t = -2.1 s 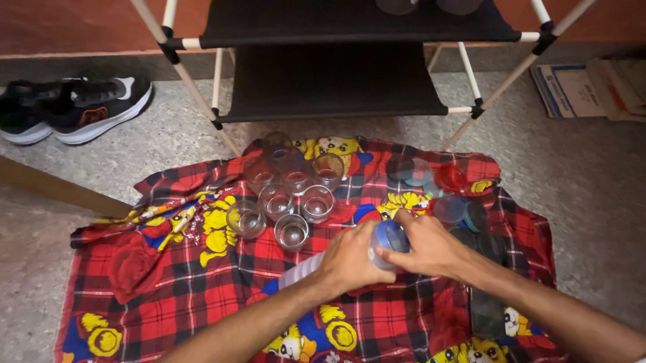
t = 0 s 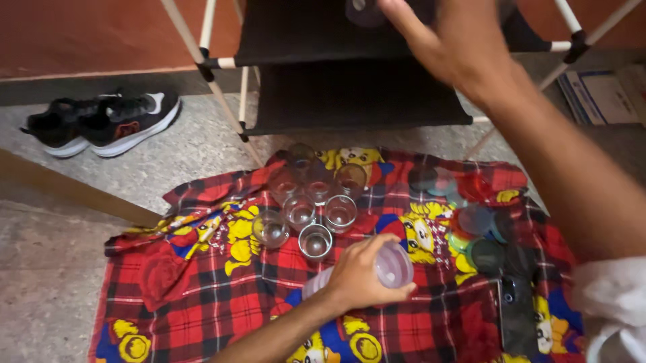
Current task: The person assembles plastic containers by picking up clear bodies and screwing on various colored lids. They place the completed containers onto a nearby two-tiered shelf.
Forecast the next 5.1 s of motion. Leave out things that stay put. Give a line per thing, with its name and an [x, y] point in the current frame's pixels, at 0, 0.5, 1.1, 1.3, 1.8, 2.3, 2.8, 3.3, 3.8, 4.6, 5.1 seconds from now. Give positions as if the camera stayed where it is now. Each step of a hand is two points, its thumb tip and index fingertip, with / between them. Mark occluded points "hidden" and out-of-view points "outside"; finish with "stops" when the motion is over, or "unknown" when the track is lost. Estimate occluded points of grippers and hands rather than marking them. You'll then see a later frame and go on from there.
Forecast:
grey translucent lid: [474, 220] [470, 222] [473, 222] [477, 219] [414, 264] [411, 265] [409, 265] [409, 264] [407, 264] [408, 264] [424, 246]
left hand: [410, 293]/[396, 240] [405, 282]/[390, 233] [420, 292]/[406, 239] [419, 291]/[403, 238] [418, 293]/[399, 220] [419, 296]/[399, 222] [417, 293]/[400, 224] stops
right hand: [397, 23]/outside [472, 240]/[479, 203] [474, 239]/[473, 203] [475, 238]/[473, 199] [438, 287]/[411, 247] [432, 291]/[403, 255] [428, 291]/[400, 254] [428, 289]/[400, 255] [427, 289]/[398, 255] [427, 288]/[400, 257] [439, 269]/[415, 233]

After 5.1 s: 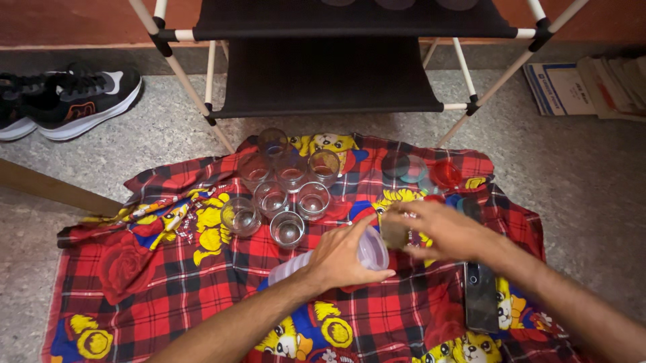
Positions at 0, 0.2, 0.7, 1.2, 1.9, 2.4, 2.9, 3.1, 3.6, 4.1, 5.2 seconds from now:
grey translucent lid: [396, 230] [445, 209] hidden hidden [464, 207] stops
light teal lid: [413, 169] [413, 169] [413, 169] [401, 220] [375, 247] [374, 245] [372, 244] [372, 245] [373, 248] [381, 248] [391, 247]
left hand: [388, 278]/[373, 213] [388, 277]/[373, 213] [387, 277]/[373, 216] [383, 275]/[371, 212] [387, 277]/[370, 204] [388, 287]/[369, 200] [386, 286]/[366, 199] [387, 288]/[369, 201] [387, 285]/[367, 203] [376, 278]/[364, 230] [391, 278]/[383, 224]
right hand: [411, 253]/[389, 217] [447, 225]/[433, 190] [419, 209]/[411, 185] [412, 217]/[406, 203] [381, 229]/[371, 225] [380, 234]/[371, 221] [385, 271]/[365, 221] [376, 260]/[373, 225] [366, 248]/[389, 245] [403, 269]/[363, 229] [391, 241]/[421, 242]

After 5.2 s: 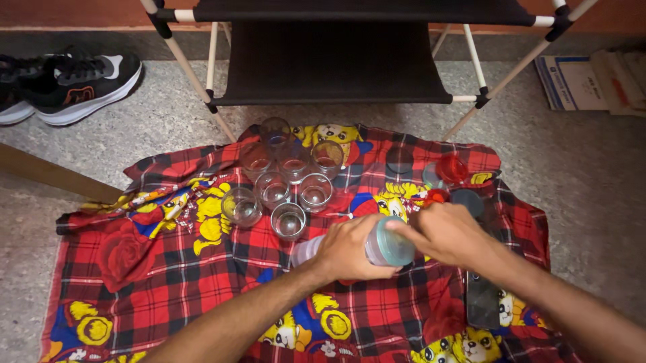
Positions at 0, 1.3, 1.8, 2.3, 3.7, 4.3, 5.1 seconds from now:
stack of clear plastic containers: [341, 248] [340, 251] [338, 248] [337, 247] [382, 237] [366, 234] [375, 230]
light teal lid: [395, 241] [393, 250] [388, 237] [403, 238] [387, 103] outside outside
clear plastic container: hidden hidden [375, 247] [380, 240] [363, 119] outside outside
left hand: [395, 273]/[387, 218] [390, 277]/[385, 223] [386, 276]/[380, 217] [386, 268]/[377, 214] [368, 144]/[337, 86] outside [345, 84]/[331, 46]
right hand: [395, 235]/[425, 236] [412, 276]/[375, 227] [382, 259]/[404, 226] [430, 267]/[378, 232] [392, 200]/[431, 113] [338, 258]/[343, 222] [351, 250]/[351, 205]

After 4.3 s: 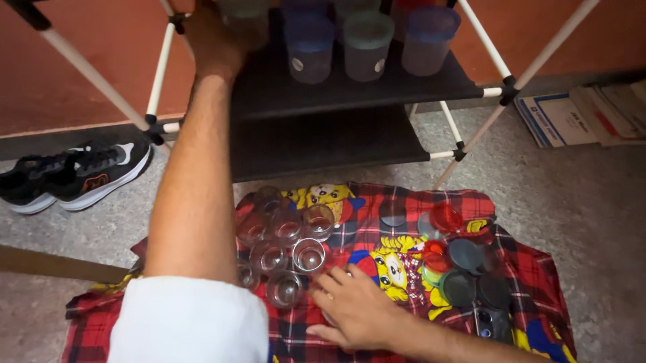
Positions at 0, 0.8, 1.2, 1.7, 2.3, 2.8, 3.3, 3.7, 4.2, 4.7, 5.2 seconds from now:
stack of clear plastic containers: [338, 308] [342, 305] [338, 298] [346, 333] [337, 333] [325, 346] [328, 350] [331, 341] [332, 342] [328, 341] [317, 347]
clear plastic container: [245, 26] [247, 43] [247, 43] hidden hidden hidden hidden hidden hidden hidden hidden
teal green lid: [434, 273] [434, 273] [430, 274] [427, 275] [386, 295] [377, 356] [379, 329] outside outside [373, 326] [353, 336]
left hand: [254, 22]/outside [291, 177]/[274, 148] [347, 347]/[330, 264] outside/[343, 309] outside/[336, 303] outside/[350, 315] outside/[354, 314] outside/[345, 307] outside/[337, 309] outside/[335, 305] outside/[338, 312]
right hand: [312, 335]/[317, 295] [321, 327]/[319, 280] [434, 248]/[445, 228] [424, 290]/[424, 265] [411, 304]/[406, 301] [393, 345]/[390, 340] [371, 282]/[360, 290] [375, 315]/[373, 304] outside [395, 340]/[376, 294] [385, 354]/[355, 316]

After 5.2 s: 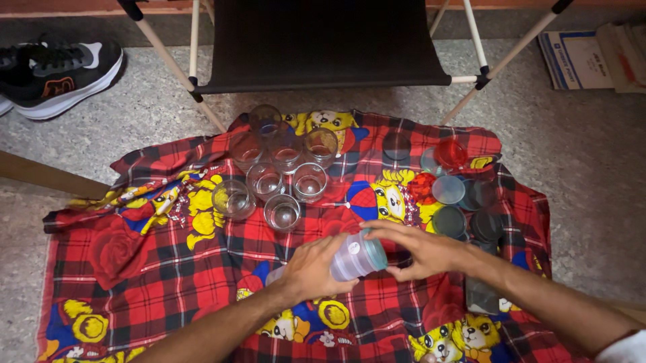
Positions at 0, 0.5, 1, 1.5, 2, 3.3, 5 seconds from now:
stack of clear plastic containers: [325, 264] [322, 268] [319, 271] [319, 268] [318, 272] [311, 261] [320, 265]
teal green lid: [373, 250] [370, 254] [372, 260] [367, 256] [370, 263] [370, 250] hidden
right hand: [391, 272]/[366, 237] [380, 272]/[365, 227] [367, 242]/[387, 268] [378, 277]/[355, 242] [366, 244]/[377, 253] [371, 261]/[383, 249] unknown

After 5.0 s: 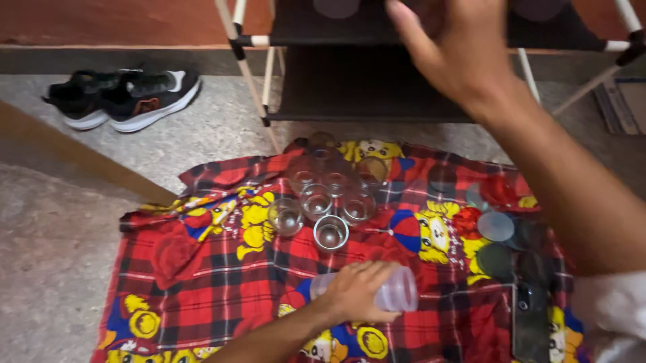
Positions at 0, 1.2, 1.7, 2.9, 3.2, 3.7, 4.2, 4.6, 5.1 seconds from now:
teal translucent lid: [478, 196] [482, 196] [467, 238] [428, 274] [413, 286] [409, 285] [404, 286] stops

